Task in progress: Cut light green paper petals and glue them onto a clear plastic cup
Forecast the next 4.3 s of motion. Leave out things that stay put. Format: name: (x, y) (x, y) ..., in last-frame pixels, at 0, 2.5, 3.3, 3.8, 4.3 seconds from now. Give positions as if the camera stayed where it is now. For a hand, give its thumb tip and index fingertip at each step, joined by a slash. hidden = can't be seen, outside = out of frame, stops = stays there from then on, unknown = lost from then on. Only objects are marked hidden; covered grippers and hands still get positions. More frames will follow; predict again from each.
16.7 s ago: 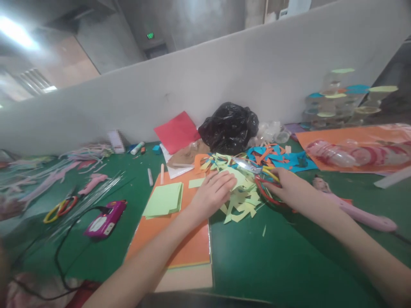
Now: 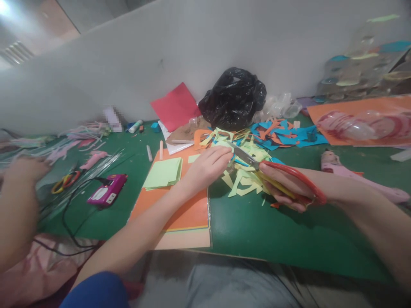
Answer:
right hand: (259, 180)/(282, 197) (251, 169)/(266, 191) (257, 177)/(274, 188) unknown

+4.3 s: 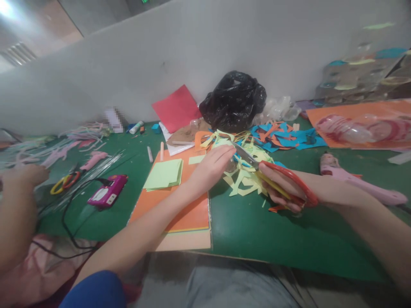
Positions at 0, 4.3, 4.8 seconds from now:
right hand: (259, 183)/(275, 196) (268, 185)/(284, 190) (253, 168)/(271, 192)

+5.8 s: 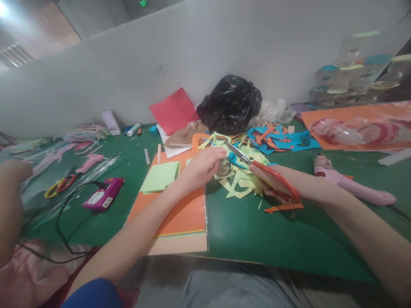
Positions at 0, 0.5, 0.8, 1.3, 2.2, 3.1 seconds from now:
scissors with red and yellow handles: (258, 171) (255, 156) (257, 155) (257, 156) (259, 160) (263, 159)
clear plastic cup with light green paper top: (222, 164) (220, 163) (222, 163) (222, 164) (221, 160) (218, 152)
left hand: (218, 162)/(227, 159) (222, 164)/(228, 148) (223, 166)/(231, 153) (221, 164)/(231, 153) (224, 161)/(219, 146) (220, 155)/(213, 136)
right hand: (245, 175)/(264, 189) (253, 160)/(269, 165) (255, 160)/(271, 165) (258, 161)/(267, 159) (256, 162)/(260, 162) (240, 169)/(237, 171)

